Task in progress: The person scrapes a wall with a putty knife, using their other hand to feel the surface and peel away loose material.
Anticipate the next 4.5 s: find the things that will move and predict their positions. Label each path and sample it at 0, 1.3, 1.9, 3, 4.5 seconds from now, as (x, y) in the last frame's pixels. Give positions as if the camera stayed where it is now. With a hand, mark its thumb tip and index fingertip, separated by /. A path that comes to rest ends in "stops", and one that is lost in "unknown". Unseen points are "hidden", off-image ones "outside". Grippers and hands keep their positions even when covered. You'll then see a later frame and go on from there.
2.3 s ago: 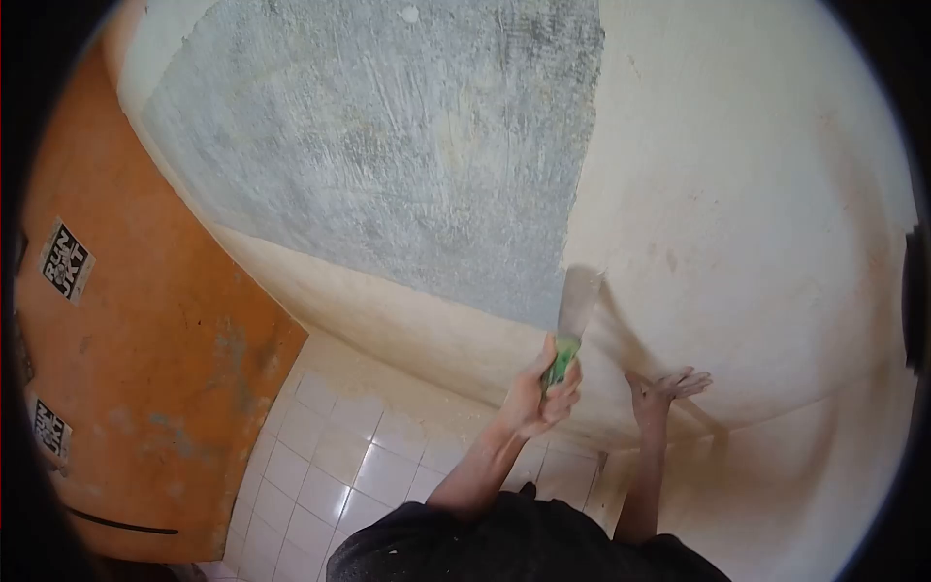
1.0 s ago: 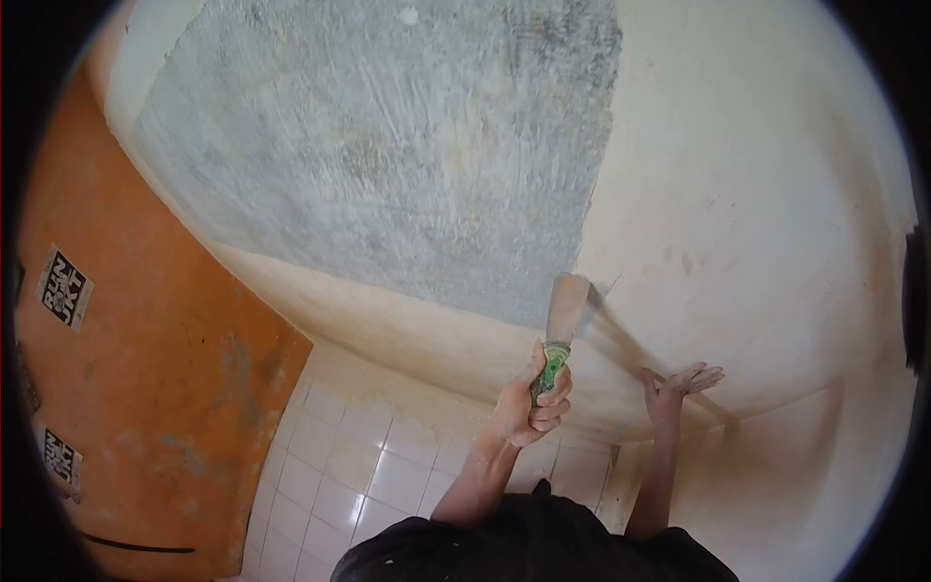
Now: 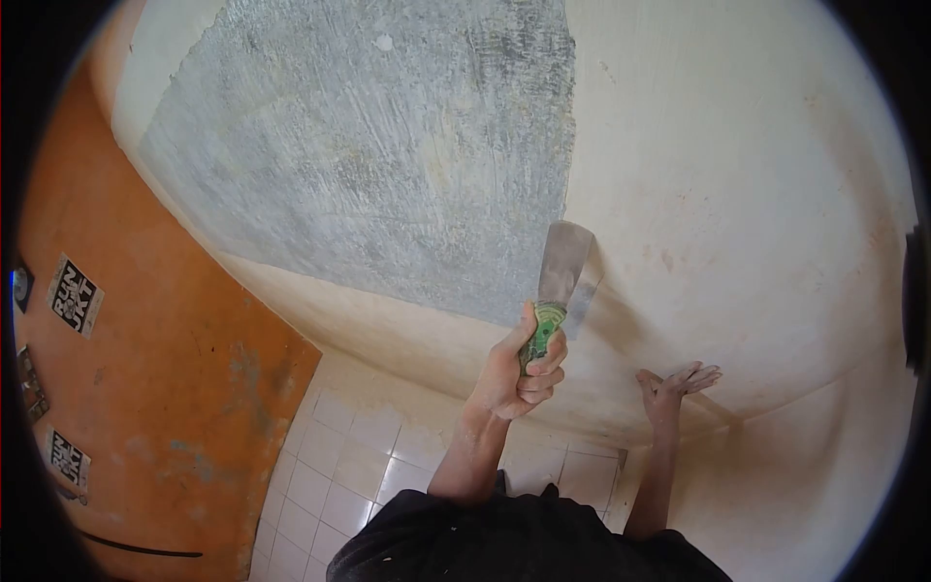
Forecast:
putty knife with green handle: (554, 294) (533, 336) (550, 333) (552, 348) (582, 314)
left hand: (515, 316)/(544, 358) (508, 343)/(532, 381) (524, 345)/(547, 383) (529, 350)/(551, 386) (549, 326)/(578, 368)

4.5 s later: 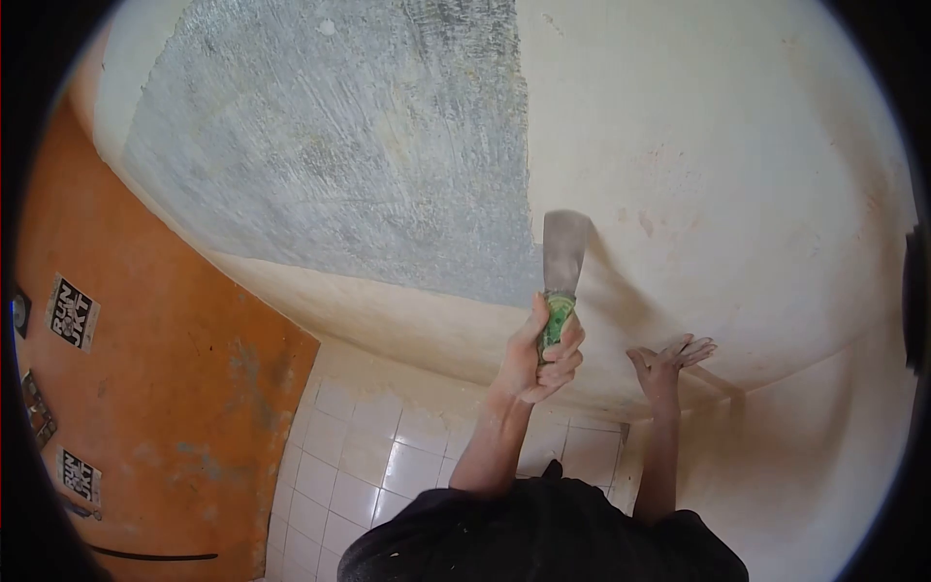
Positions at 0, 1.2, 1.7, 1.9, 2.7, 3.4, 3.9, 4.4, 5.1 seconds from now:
putty knife with green handle: (560, 287) (534, 321) (547, 315) (543, 326) (545, 295) (541, 318) (539, 315) (542, 311) (535, 317)
left hand: (526, 301)/(559, 343) (510, 323)/(536, 362) (516, 321)/(545, 360) (516, 331)/(543, 368) (517, 302)/(548, 345) (513, 323)/(542, 365) (511, 320)/(542, 361) (511, 314)/(540, 357) (506, 318)/(534, 362)

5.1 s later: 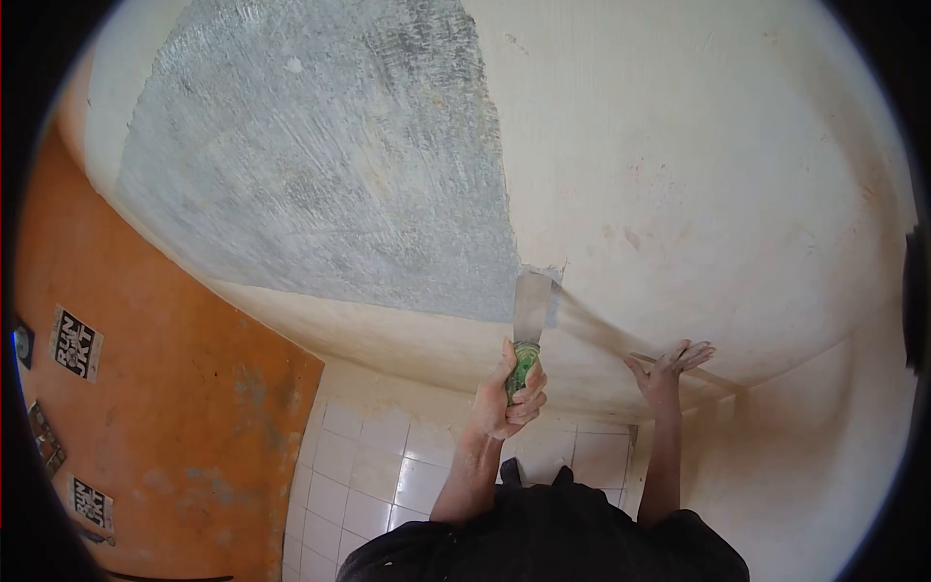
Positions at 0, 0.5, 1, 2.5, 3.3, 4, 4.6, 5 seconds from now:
left hand: (498, 339)/(528, 380) (505, 339)/(535, 379) (511, 337)/(541, 377) (523, 339)/(552, 349) (384, 281)/(337, 269) (384, 283)/(336, 272) unknown

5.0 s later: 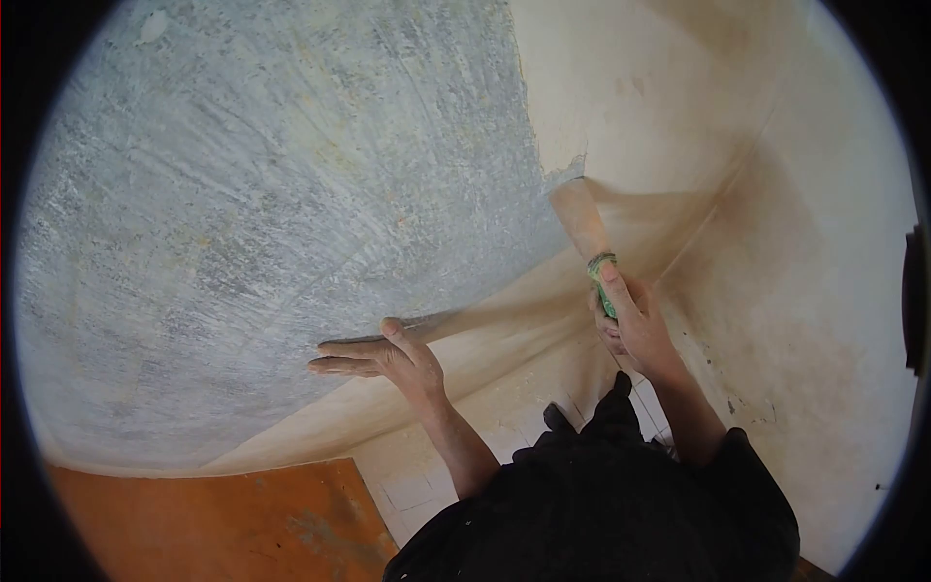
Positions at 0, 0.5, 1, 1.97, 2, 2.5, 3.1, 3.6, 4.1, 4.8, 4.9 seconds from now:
putty knife with green handle: (595, 249) (595, 251) (593, 242) (596, 233) (597, 234) (597, 232) (607, 234) (592, 219) (573, 236) (580, 243) (586, 253)
right hand: (609, 262)/(596, 309) (610, 261)/(597, 310) (610, 250)/(600, 301) (611, 245)/(599, 298) (611, 249)/(599, 301) (614, 247)/(603, 301) (625, 245)/(619, 299) (617, 225)/(613, 276) (585, 257)/(585, 305) (595, 260)/(592, 308) (599, 260)/(595, 307)

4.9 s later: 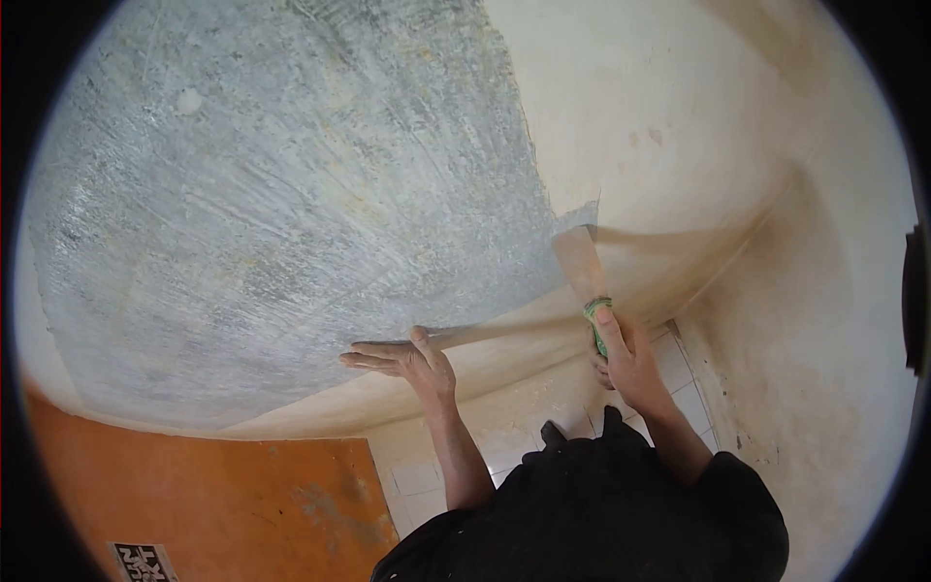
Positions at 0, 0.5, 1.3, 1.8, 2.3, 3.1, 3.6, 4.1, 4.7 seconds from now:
putty knife with green handle: (594, 292) (593, 280) (594, 276) (612, 278) (601, 225) (594, 273) (607, 283) (595, 273) (609, 266)
right hand: (604, 301)/(596, 341) (600, 297)/(598, 341) (603, 292)/(601, 338) (619, 287)/(618, 334) (608, 256)/(608, 307) (604, 284)/(607, 333) (616, 283)/(616, 335) (609, 283)/(610, 335) (630, 272)/(629, 328)

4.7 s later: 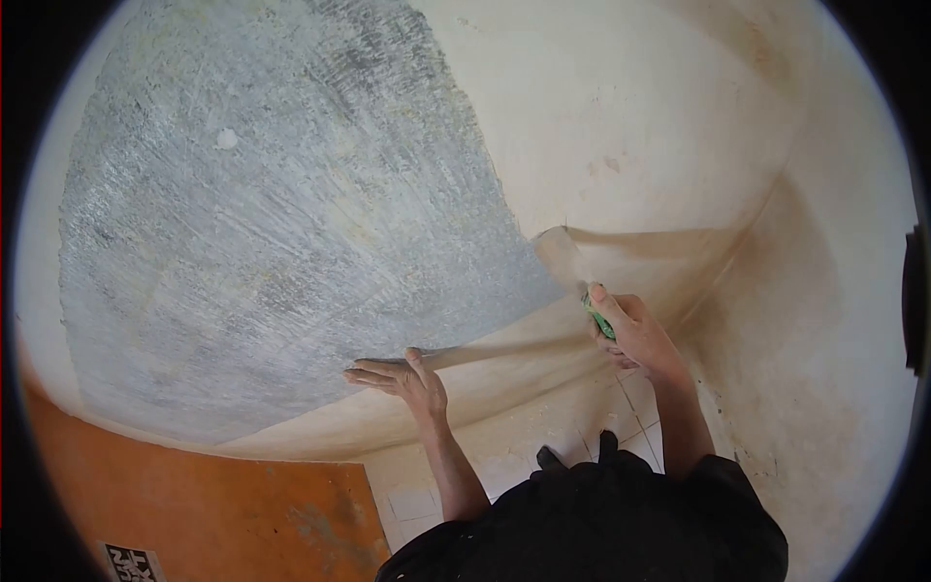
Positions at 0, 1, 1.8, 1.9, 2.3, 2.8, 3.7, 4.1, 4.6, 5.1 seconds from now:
putty knife with green handle: (580, 284) (583, 292) (570, 285) (568, 295) (562, 304) (553, 321) (564, 317) (561, 308) (569, 305) (566, 285)
left hand: (411, 349)/(354, 366) (412, 351)/(355, 365) (412, 354)/(355, 365) (411, 353)/(355, 365) (404, 352)/(351, 367) (318, 258)/(266, 226) (314, 260)/(286, 216) (311, 265)/(281, 225) (304, 272)/(278, 229) (307, 274)/(275, 234)
right hand: (598, 288)/(602, 340) (597, 290)/(596, 343) (587, 285)/(585, 337) (579, 291)/(584, 343) (571, 306)/(571, 352) (569, 324)/(552, 362) (582, 308)/(581, 355) (585, 303)/(585, 352) (594, 301)/(592, 349) (590, 277)/(583, 334)

